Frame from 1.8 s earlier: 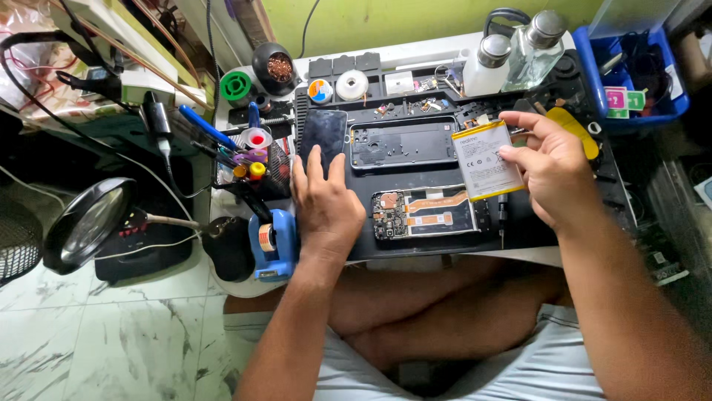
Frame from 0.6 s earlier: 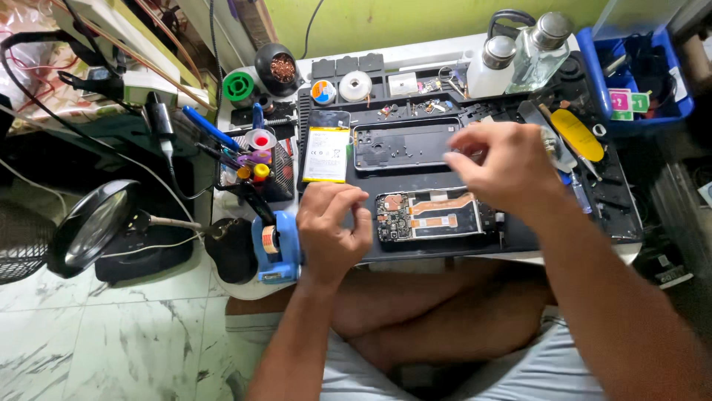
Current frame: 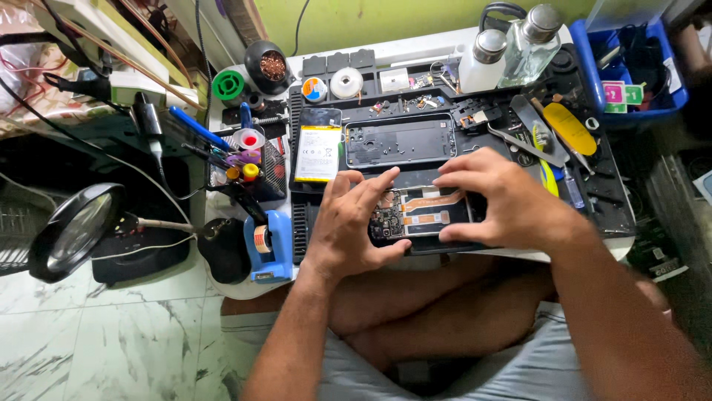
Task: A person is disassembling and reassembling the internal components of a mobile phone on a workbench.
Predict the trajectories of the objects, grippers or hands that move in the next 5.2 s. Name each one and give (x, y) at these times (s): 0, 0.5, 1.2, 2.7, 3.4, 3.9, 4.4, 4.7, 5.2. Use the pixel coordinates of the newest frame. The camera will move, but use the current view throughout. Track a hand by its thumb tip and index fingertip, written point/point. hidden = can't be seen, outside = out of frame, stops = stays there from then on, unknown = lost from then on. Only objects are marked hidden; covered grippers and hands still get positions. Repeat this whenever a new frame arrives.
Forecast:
phone chassis with orange flex cables: (424, 212) (421, 197) (411, 207) (410, 212) (416, 217) (417, 218) stops
phone motherboard with copper shield: (386, 214) (382, 194) (394, 167) (397, 172) (405, 174) (407, 176) stops
black and silver precision screwdriver: hidden hidden (483, 197) (504, 163) (510, 168) stops
left hand: (406, 242)/(396, 169) (412, 234)/(366, 147) (400, 203)/(388, 149) (400, 210)/(395, 153) (413, 212)/(394, 144) (413, 212)/(396, 144) (413, 214)/(398, 146) (413, 220)/(401, 152) (412, 219)/(400, 152)
right hand: (442, 224)/(445, 181) (432, 232)/(433, 168) (474, 200)/(488, 181) (498, 176)/(523, 158) (428, 200)/(428, 190) (420, 196)/(422, 189) (421, 197)/(423, 192) (424, 202)/(425, 195) (419, 199)/(424, 194)

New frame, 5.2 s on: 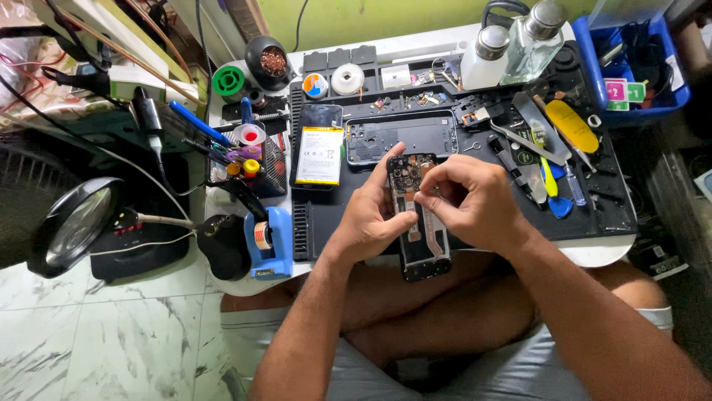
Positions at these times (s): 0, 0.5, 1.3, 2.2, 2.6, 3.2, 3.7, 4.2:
phone chassis with orange flex cables: (418, 217) (419, 219) (417, 217) (413, 223) (414, 230) (413, 236) (416, 233) (417, 229)
phone motherboard with copper shield: (409, 174) (409, 175) (410, 174) (406, 183) (413, 189) (421, 194) (423, 192) (424, 186)
left hand: (410, 215)/(398, 148) (408, 216)/(397, 149) (407, 189)/(406, 145) (413, 201)/(405, 156) (422, 212)/(421, 166) (428, 220)/(430, 170) (428, 218)/(429, 170) (421, 210)/(411, 153)
right hand: (417, 195)/(422, 190) (413, 196)/(415, 191) (425, 208)/(422, 201) (434, 197)/(425, 187) (435, 191)/(432, 181) (437, 197)/(439, 189) (443, 206)/(444, 190) (445, 194)/(444, 169)

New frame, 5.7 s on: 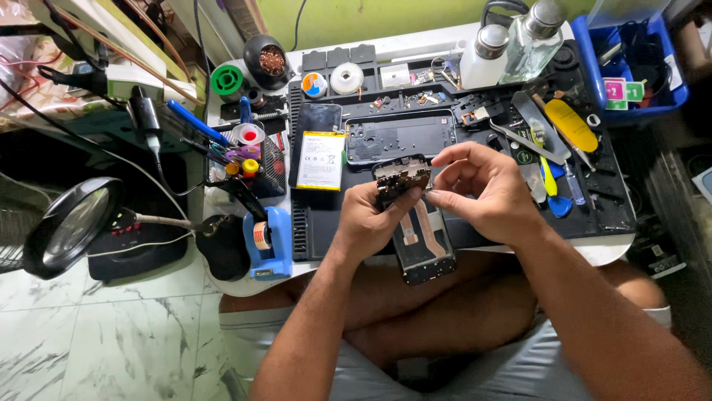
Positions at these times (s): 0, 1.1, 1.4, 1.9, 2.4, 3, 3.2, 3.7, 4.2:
phone chassis with orange flex cables: (418, 223) (419, 221) (419, 220) (417, 219) (417, 223) (417, 221) (419, 221) (415, 214) (414, 209)
phone motherboard with copper shield: (402, 178) (400, 176) (400, 176) (394, 172) (394, 168) (465, 118) (451, 123) (435, 128) (435, 128)
left hand: (417, 190)/(417, 199) (416, 188)/(413, 202) (415, 186)/(409, 207) (401, 175)/(401, 200) (394, 165)/(403, 182) (406, 184)/(415, 156) (409, 185)/(416, 155) (397, 199)/(390, 137) (388, 203)/(366, 142)
right hand: (432, 194)/(432, 163) (431, 178)/(433, 174) (426, 180)/(430, 176) (446, 163)/(456, 132) (426, 183)/(427, 168) (485, 127)/(477, 132) (471, 128)/(465, 131) (450, 162)/(448, 149) (434, 196)/(426, 172)

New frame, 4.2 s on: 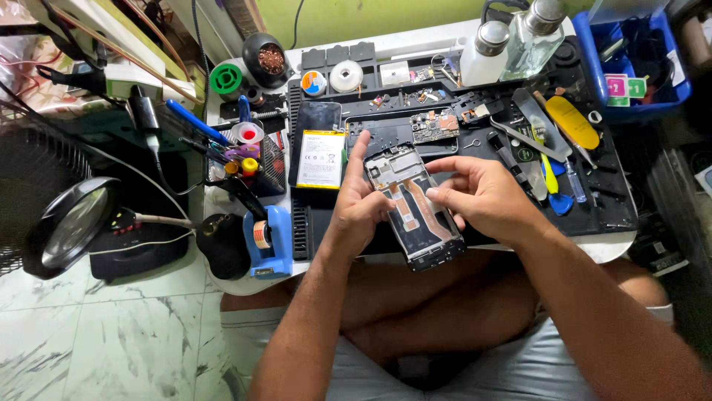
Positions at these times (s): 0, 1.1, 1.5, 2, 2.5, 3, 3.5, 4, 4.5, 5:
phone chassis with orange flex cables: (414, 207) (413, 203) (409, 209) (402, 211) stops
left hand: (388, 202)/(366, 141) (398, 203)/(370, 130) (404, 201)/(377, 130) (438, 226)/(387, 135) (429, 214)/(385, 134) (429, 213)/(387, 136) (436, 220)/(391, 137) (434, 217)/(393, 140) (411, 197)/(370, 136) (425, 204)/(388, 140)
right hand: (434, 194)/(426, 170) (449, 176)/(448, 149) (442, 181)/(439, 156) (432, 183)/(432, 167) (434, 174)/(431, 167) (431, 174)/(429, 167) (431, 174)/(424, 169) (448, 160)/(454, 137) (430, 222)/(417, 190) (430, 212)/(420, 184)

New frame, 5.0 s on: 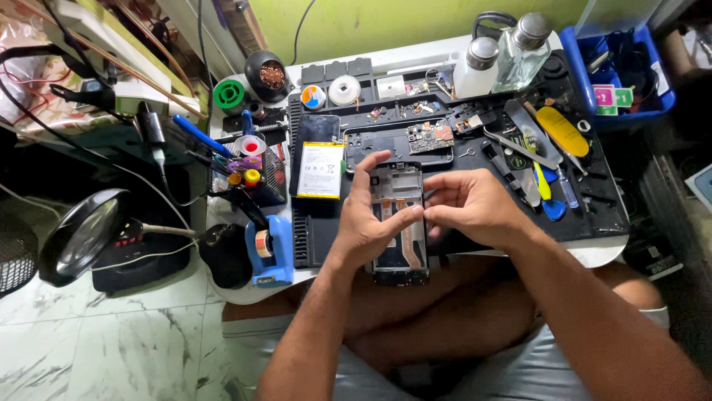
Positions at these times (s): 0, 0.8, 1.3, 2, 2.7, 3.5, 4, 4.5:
phone chassis with orange flex cables: (398, 222) (394, 192) (403, 193) (403, 208) stops
black and silver precision screwdriver: (505, 172) (505, 172) (505, 172) (500, 163) (483, 148) (477, 153) (476, 152) (461, 153)
left hand: (420, 212)/(384, 151) (397, 197)/(343, 146) (387, 207)/(342, 167) (435, 234)/(415, 192) (456, 218)/(439, 191) stops
right hand: (426, 219)/(417, 193) (431, 220)/(417, 194) (434, 232)/(433, 173) (493, 184)/(509, 163) (457, 157)/(462, 153) (454, 163)/(459, 158) (457, 162)/(459, 157) (448, 164)/(457, 134)

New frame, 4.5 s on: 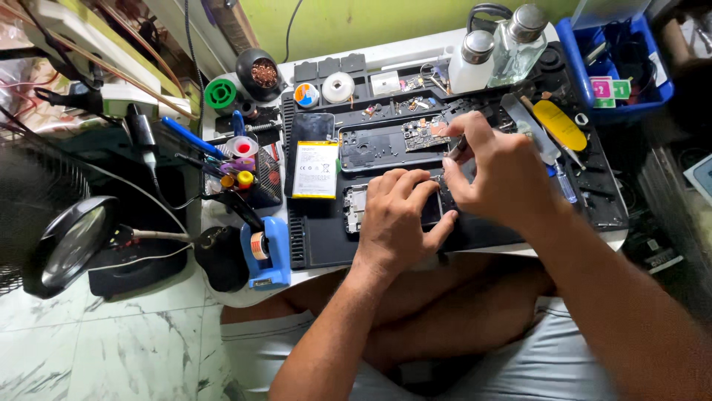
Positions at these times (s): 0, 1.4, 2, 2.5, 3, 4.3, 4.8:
black and silver precision screwdriver: (458, 149) (461, 151) (477, 145) (502, 147) (511, 151) (498, 159) (458, 156)
left hand: (452, 214)/(436, 188) (442, 194)/(435, 179) (442, 177)/(439, 175) (438, 172)/(437, 172) (440, 166)/(437, 170) (440, 178)/(438, 176) (444, 185)/(443, 175)
right hand: (446, 160)/(454, 130) (442, 161)/(449, 136) (464, 152)/(471, 134) (483, 152)/(500, 139) (487, 149)/(513, 138) (474, 157)/(493, 143) (448, 160)/(453, 155)

